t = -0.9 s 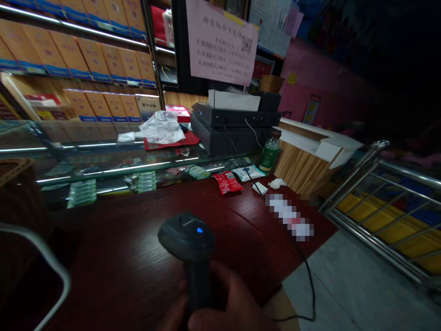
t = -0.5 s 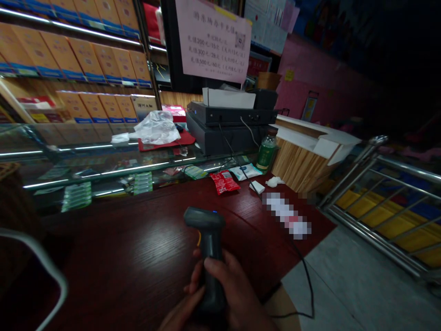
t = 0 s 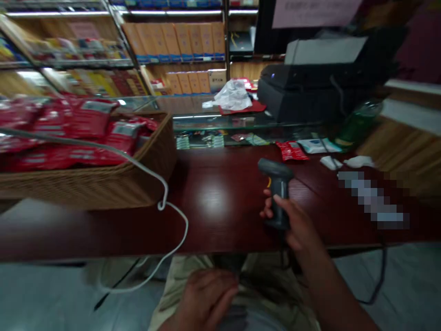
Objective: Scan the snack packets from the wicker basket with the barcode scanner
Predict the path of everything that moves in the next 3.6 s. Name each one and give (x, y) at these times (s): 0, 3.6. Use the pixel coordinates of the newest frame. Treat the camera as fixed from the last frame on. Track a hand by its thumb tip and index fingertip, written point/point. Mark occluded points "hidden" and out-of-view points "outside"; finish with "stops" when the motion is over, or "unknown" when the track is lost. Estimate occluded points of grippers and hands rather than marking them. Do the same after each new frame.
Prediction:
black barcode scanner: (278, 186) (269, 177)
left hand: (231, 293)/(243, 289) (219, 204)/(214, 208)
right hand: (273, 197)/(266, 194) (253, 191)/(258, 187)

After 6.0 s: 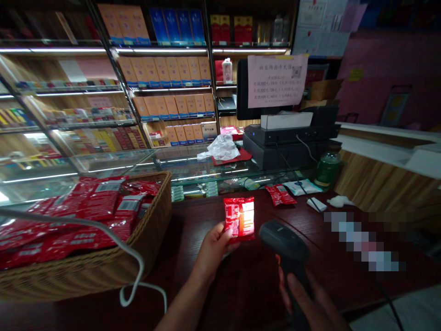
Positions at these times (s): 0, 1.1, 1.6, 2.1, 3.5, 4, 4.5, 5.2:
black barcode scanner: hidden hidden hidden (278, 254) (290, 248) (284, 254) (278, 259) hidden
red snack packet: (239, 218) (261, 202) stops
red snack packet: hidden hidden hidden (165, 221) (235, 245) (219, 234) (226, 223) (238, 205)
left hand: (237, 228)/(237, 225) (227, 178)/(229, 183) (72, 198)/(69, 192) (145, 208)/(139, 179) (224, 253)/(222, 250) (217, 248)/(213, 250) (224, 232)/(218, 234) (186, 181)/(186, 176)

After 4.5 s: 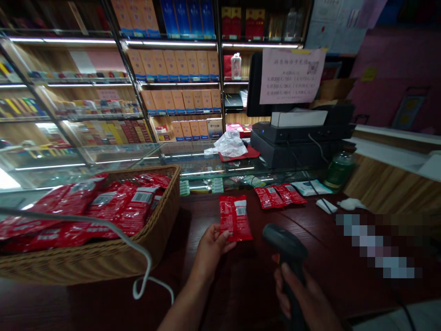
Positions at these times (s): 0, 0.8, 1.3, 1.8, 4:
black barcode scanner: (289, 257) hidden hidden (297, 245) (280, 259)
red snack packet: (235, 218) (247, 202) stops
red snack packet: hidden (16, 217) (30, 211) (205, 237) (222, 219)
left hand: (233, 227)/(226, 229) (200, 173)/(200, 169) (52, 205)/(46, 199) (194, 228)/(182, 201) (223, 236)/(218, 234)

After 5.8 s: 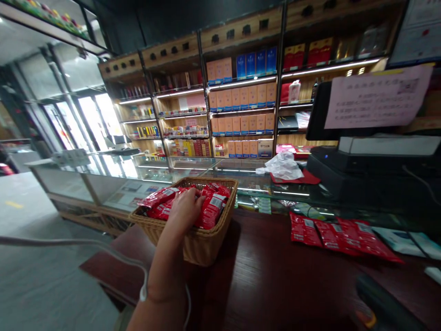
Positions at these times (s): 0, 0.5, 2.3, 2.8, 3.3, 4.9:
red snack packet: (191, 202) (299, 270) (292, 243) (301, 240) (308, 232) (329, 228)
left hand: (203, 197)/(202, 200) (277, 249)/(270, 255) (280, 256)/(273, 264) (288, 254)/(281, 261) (301, 243)/(287, 246) unknown

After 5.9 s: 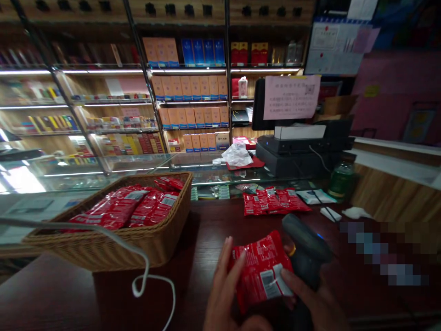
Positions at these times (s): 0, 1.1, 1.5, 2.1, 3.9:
black barcode scanner: (307, 252) hidden hidden (320, 258) (347, 265)
red snack packet: (262, 270) (234, 247) (232, 245) (250, 236) (312, 234)
left hand: (257, 304)/(239, 253) (234, 263)/(230, 258) (233, 261)/(227, 255) (250, 250)/(244, 240) (161, 176)/(160, 176)

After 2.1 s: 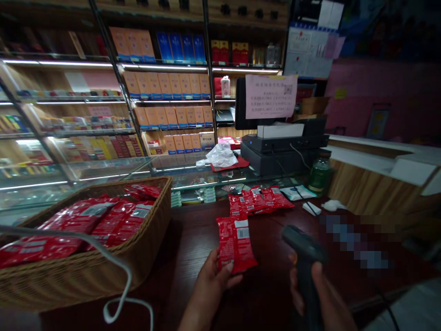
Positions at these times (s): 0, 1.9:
black barcode scanner: (305, 258) (330, 262)
red snack packet: (236, 244) (297, 235)
left hand: (236, 259)/(230, 248) (132, 186)/(131, 186)
right hand: (312, 265)/(290, 265) (331, 263)/(314, 265)

